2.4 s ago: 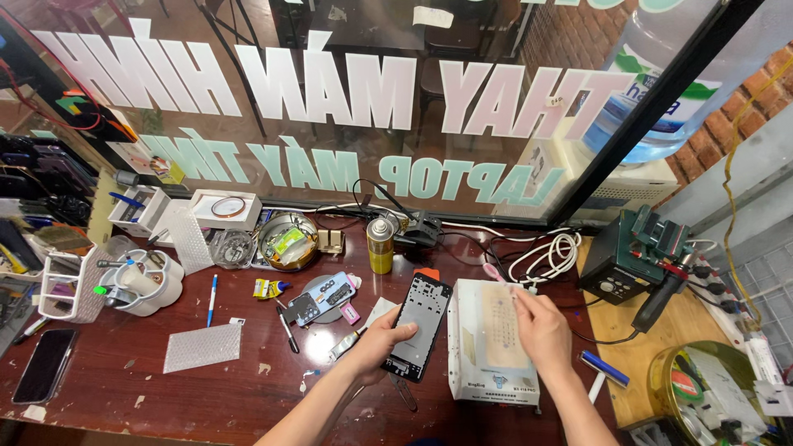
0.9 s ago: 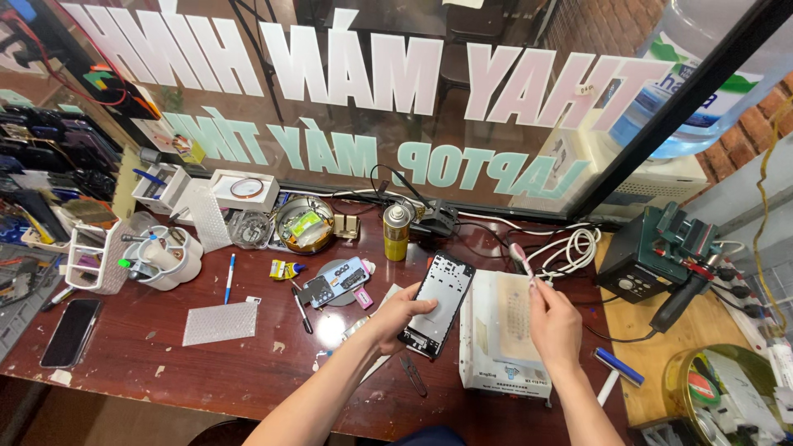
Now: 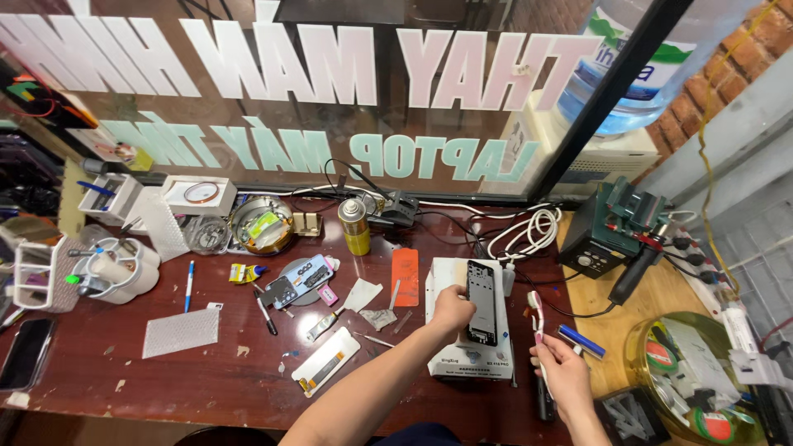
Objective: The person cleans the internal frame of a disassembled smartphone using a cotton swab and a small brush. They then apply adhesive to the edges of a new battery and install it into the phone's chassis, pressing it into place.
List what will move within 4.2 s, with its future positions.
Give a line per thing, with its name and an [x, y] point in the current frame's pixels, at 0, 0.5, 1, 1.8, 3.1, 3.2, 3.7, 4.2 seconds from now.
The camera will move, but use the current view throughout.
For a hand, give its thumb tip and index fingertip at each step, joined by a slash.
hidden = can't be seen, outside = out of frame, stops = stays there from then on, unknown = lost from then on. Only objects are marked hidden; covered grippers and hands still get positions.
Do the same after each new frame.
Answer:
pink and white toothbrush: [540, 337] [439, 329] [288, 341] [280, 352] stops
small glue tube: [325, 325] [325, 325] [325, 325] [379, 316] [514, 299] [510, 294] [540, 286] [536, 297]
left hand: [474, 308]/[474, 294] [436, 309]/[444, 315] [287, 342]/[284, 338] [376, 308]/[372, 310] [477, 291]/[482, 303] [480, 294]/[480, 294] [442, 278]/[439, 279] [444, 281]/[441, 282]
right hand: [539, 346]/[537, 338] [441, 325]/[445, 317] [396, 348]/[396, 333] [391, 345]/[405, 313] [512, 299]/[505, 290] [506, 293]/[500, 288] [535, 281]/[531, 275] [535, 295]/[527, 292]

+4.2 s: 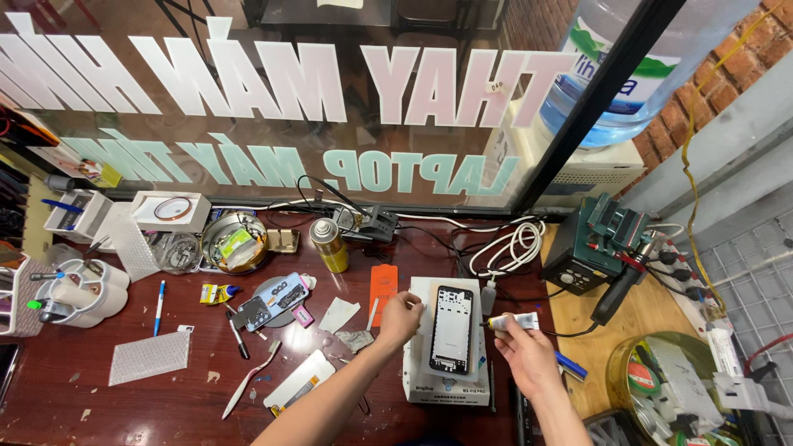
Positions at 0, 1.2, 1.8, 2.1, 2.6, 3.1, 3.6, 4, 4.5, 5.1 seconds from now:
small glue tube: [514, 322] [496, 298] [486, 297] [486, 297] [476, 295] [479, 298] [481, 301] [483, 303] [485, 309] [484, 312]
left hand: [420, 304]/[418, 304] [440, 324]/[428, 305] [438, 320]/[430, 297] stops
right hand: [511, 322]/[505, 317] [487, 296]/[489, 294] [477, 293]/[479, 295] [475, 293]/[478, 298] [465, 293]/[473, 293] [467, 295]/[472, 299] [471, 296]/[475, 298] [474, 298]/[478, 299] [476, 302]/[481, 304] [479, 309]/[482, 311]

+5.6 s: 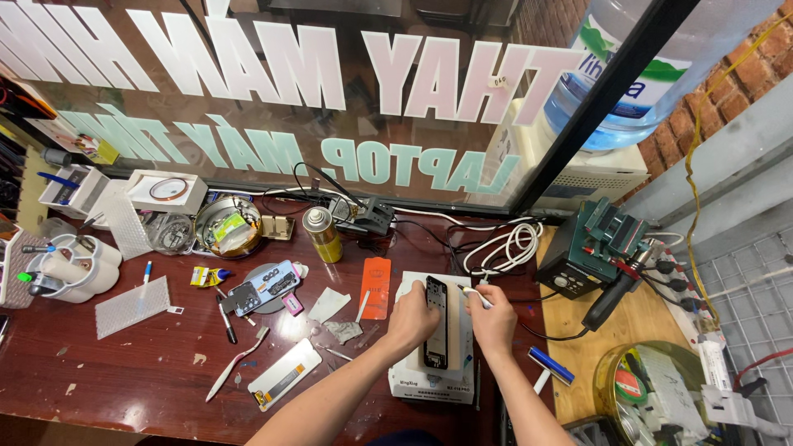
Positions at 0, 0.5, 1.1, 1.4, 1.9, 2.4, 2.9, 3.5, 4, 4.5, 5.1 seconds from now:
small glue tube: [478, 296] [467, 301] [466, 301] [466, 300] [467, 301] [464, 302] [460, 301] [460, 304] [459, 310] [461, 316] [461, 321]
right hand: [472, 294]/[476, 289] [461, 296]/[463, 293] [461, 296]/[463, 293] [460, 296]/[463, 293] [460, 296]/[463, 293] [458, 296]/[462, 293] [455, 298]/[460, 297] [455, 304]/[459, 304] [454, 307]/[458, 309] [456, 315]/[459, 316] [457, 319]/[460, 320]

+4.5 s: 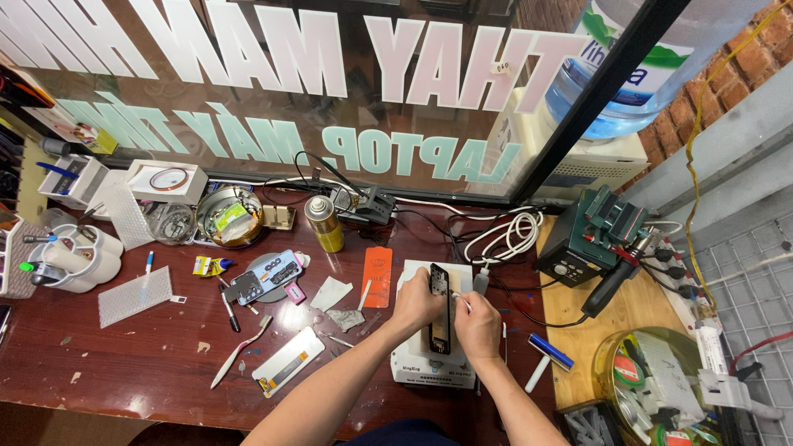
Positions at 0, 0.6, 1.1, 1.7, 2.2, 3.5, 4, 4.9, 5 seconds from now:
black smartphone chassis: [439, 308] [439, 308] [439, 307] [440, 312] [438, 305] [439, 306] [439, 306] [433, 274] [425, 265]
small glue tube: [463, 300] [463, 305] [462, 309] [463, 318] [462, 320] [462, 341] [465, 349] [501, 332] [505, 318]
left hand: [441, 295]/[429, 285] [436, 295]/[427, 283] [437, 294]/[427, 281] [435, 297]/[427, 286] [435, 292]/[425, 279] [436, 293]/[426, 280] [436, 293]/[426, 281] [428, 270]/[419, 265] [422, 266]/[415, 260]
right hand: [458, 298]/[461, 300] [459, 302]/[462, 303] [458, 307]/[461, 307] [461, 321]/[463, 320] [461, 320]/[463, 320] [462, 341]/[464, 344] [463, 349]/[464, 355] [489, 329]/[487, 323] [494, 312]/[493, 308]

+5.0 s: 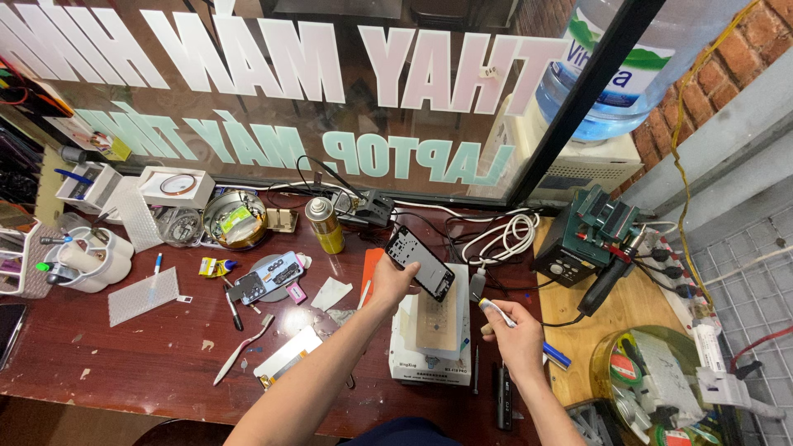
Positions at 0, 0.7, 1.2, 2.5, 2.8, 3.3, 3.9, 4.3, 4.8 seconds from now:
small glue tube: [498, 313] [464, 285] [464, 285] [462, 290] [460, 289] [455, 299] [455, 313] [482, 312] [488, 307]
left hand: [418, 263]/[411, 257] [409, 265]/[405, 266] [412, 264]/[405, 263] [421, 269]/[414, 263] [424, 270]/[416, 266] [427, 276]/[419, 270] [426, 275]/[419, 269] [417, 273]/[408, 273] [412, 282]/[408, 274]
right hand: [487, 307]/[486, 303] [459, 281]/[460, 280] [459, 282]/[461, 279] [459, 287]/[462, 288] [459, 288]/[461, 289] [456, 296]/[455, 296] [454, 307]/[454, 308] [475, 307]/[473, 310] [485, 306]/[484, 306]

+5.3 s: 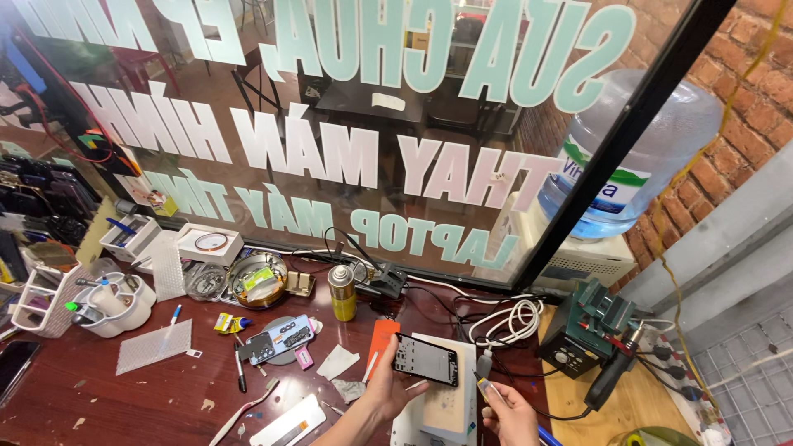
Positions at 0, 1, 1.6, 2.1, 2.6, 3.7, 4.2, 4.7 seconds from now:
black smartphone chassis: [425, 361] [429, 395] [431, 404] [426, 399] stops
small glue tube: [491, 393] [458, 405] [459, 397] [464, 373] [461, 375] [454, 376] [452, 379] [452, 383]
left hand: [393, 338]/[419, 351] [411, 382]/[423, 389] [431, 387]/[431, 391] [426, 378]/[415, 374] [428, 377]/[415, 373] [429, 373]/[419, 373] [430, 372]/[420, 373] [429, 379]/[418, 373]
right hand: [489, 387]/[486, 385] [464, 397]/[457, 395] [467, 390]/[462, 386] [457, 370]/[459, 367] [454, 369]/[457, 367] [451, 373]/[456, 374] [450, 376]/[452, 378] [449, 380]/[452, 383]

